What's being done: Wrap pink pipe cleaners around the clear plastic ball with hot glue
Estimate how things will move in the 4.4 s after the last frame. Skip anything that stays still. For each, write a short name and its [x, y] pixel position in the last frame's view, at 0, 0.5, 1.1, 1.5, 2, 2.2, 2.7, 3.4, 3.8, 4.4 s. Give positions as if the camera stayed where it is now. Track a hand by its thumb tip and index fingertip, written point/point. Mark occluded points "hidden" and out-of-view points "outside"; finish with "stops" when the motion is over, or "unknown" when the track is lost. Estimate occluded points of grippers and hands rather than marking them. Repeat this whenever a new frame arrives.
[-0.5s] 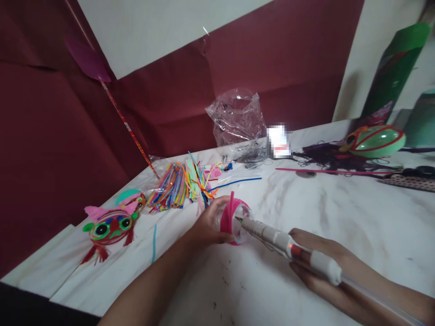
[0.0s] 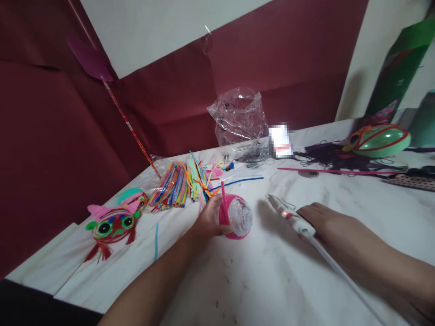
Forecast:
white hot glue gun: [292, 218] [288, 217] [304, 221] stops
left hand: [232, 234]/[227, 197] [241, 236]/[231, 198] [243, 238]/[238, 202] [248, 238]/[238, 203] [248, 240]/[240, 207] [248, 238]/[240, 209] [249, 236]/[240, 210] [244, 231]/[242, 208] [250, 238]/[244, 208] [245, 236]/[236, 203]
right hand: [306, 228]/[303, 230] [295, 230]/[288, 220] [247, 217]/[250, 222] [245, 219]/[249, 223] [249, 212]/[254, 216] [248, 213]/[253, 218] [245, 217]/[253, 220] [246, 221]/[249, 213] [246, 220]/[250, 213] [253, 222]/[248, 224]

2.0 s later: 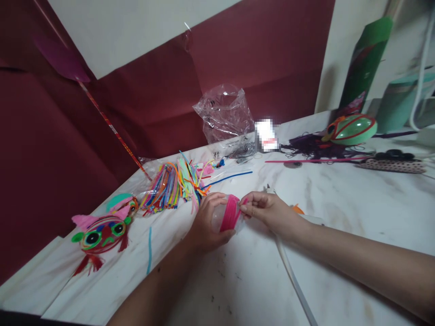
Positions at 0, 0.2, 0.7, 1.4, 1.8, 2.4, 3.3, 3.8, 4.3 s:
clear plastic ball wrapped with pink pipe cleaner: [227, 215] [228, 214] [228, 215] [229, 216] [228, 215] [227, 214] [218, 208] [222, 211] [225, 212]
white hot glue gun: [290, 210] [290, 210] [290, 210] [290, 210] [290, 210] [290, 210] [279, 210] [286, 214] [277, 224]
left hand: [238, 234]/[229, 203] [238, 232]/[229, 205] [239, 230]/[228, 206] [233, 226]/[231, 204] [239, 232]/[232, 204] [235, 231]/[226, 200] [216, 219]/[207, 191] [225, 226]/[214, 194] [230, 231]/[219, 196]
right hand: [236, 207]/[242, 211] [235, 208]/[241, 212] [233, 212]/[241, 214] [235, 216]/[238, 208] [235, 215]/[239, 208] [240, 217]/[236, 219] [300, 219]/[291, 219] [286, 230]/[282, 234] [283, 238]/[282, 246]

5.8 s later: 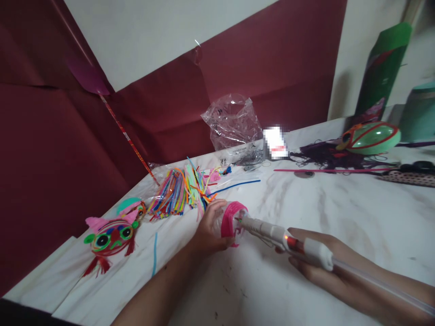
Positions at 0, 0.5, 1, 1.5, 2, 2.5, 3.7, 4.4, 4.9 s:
right hand: [289, 257]/[295, 267] [285, 254]/[288, 260] [286, 257]/[287, 262] [287, 257]/[291, 263] [285, 255]/[289, 261] [287, 256]/[290, 264] [288, 259]/[294, 266] [288, 260]/[292, 268] [291, 265]/[297, 275]

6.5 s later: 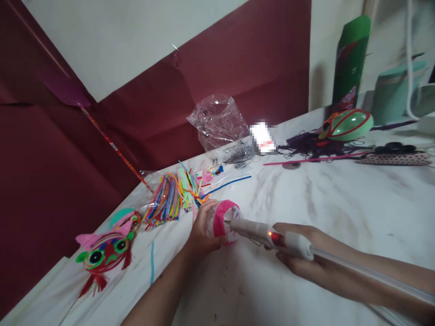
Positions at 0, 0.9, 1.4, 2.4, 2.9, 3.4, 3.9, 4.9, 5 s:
clear plastic ball wrapped with pink pipe cleaner: [224, 222] [224, 221] [225, 221] [227, 223] [235, 225] [240, 229] stops
white hot glue gun: [270, 235] [273, 232] [273, 235] [282, 209] [278, 208] [293, 212] stops
left hand: [229, 240]/[217, 204] [230, 241]/[218, 204] [230, 240]/[219, 204] [230, 240]/[217, 205] [241, 246]/[228, 209] [245, 249]/[240, 212] [250, 250]/[241, 216] [251, 246]/[240, 215] [249, 243]/[238, 215]
right hand: [280, 254]/[284, 259] [280, 251]/[285, 258] [282, 254]/[287, 261] [295, 217]/[296, 218] [279, 217]/[274, 218] [269, 235]/[267, 247] [265, 235]/[264, 244] [262, 237]/[263, 243] [262, 233]/[259, 237]

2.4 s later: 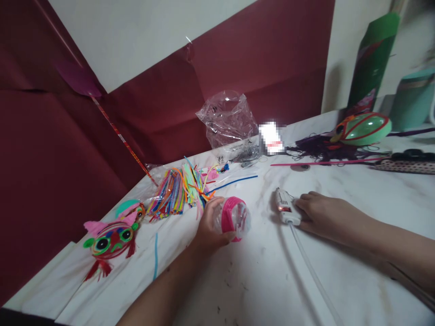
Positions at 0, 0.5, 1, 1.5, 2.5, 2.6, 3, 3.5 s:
clear plastic ball wrapped with pink pipe cleaner: [232, 219] [241, 221] [247, 225] [249, 227] [250, 226] [248, 224] [240, 224] [232, 221]
white hot glue gun: [288, 209] [287, 207] [302, 213] [302, 213] [302, 213] [302, 213] [302, 213] [291, 208]
left hand: [236, 236]/[223, 201] [246, 242]/[235, 205] [251, 246]/[248, 209] [255, 247]/[249, 213] [257, 243]/[248, 212] [255, 240]/[245, 212] [248, 233]/[233, 205] [229, 220]/[220, 200]
right hand: [302, 218]/[303, 219] [288, 216]/[281, 218] [278, 233]/[276, 245] [273, 233]/[272, 241] [269, 235]/[271, 241] [269, 231]/[266, 235] [273, 224]/[269, 231] [302, 215]/[302, 211]

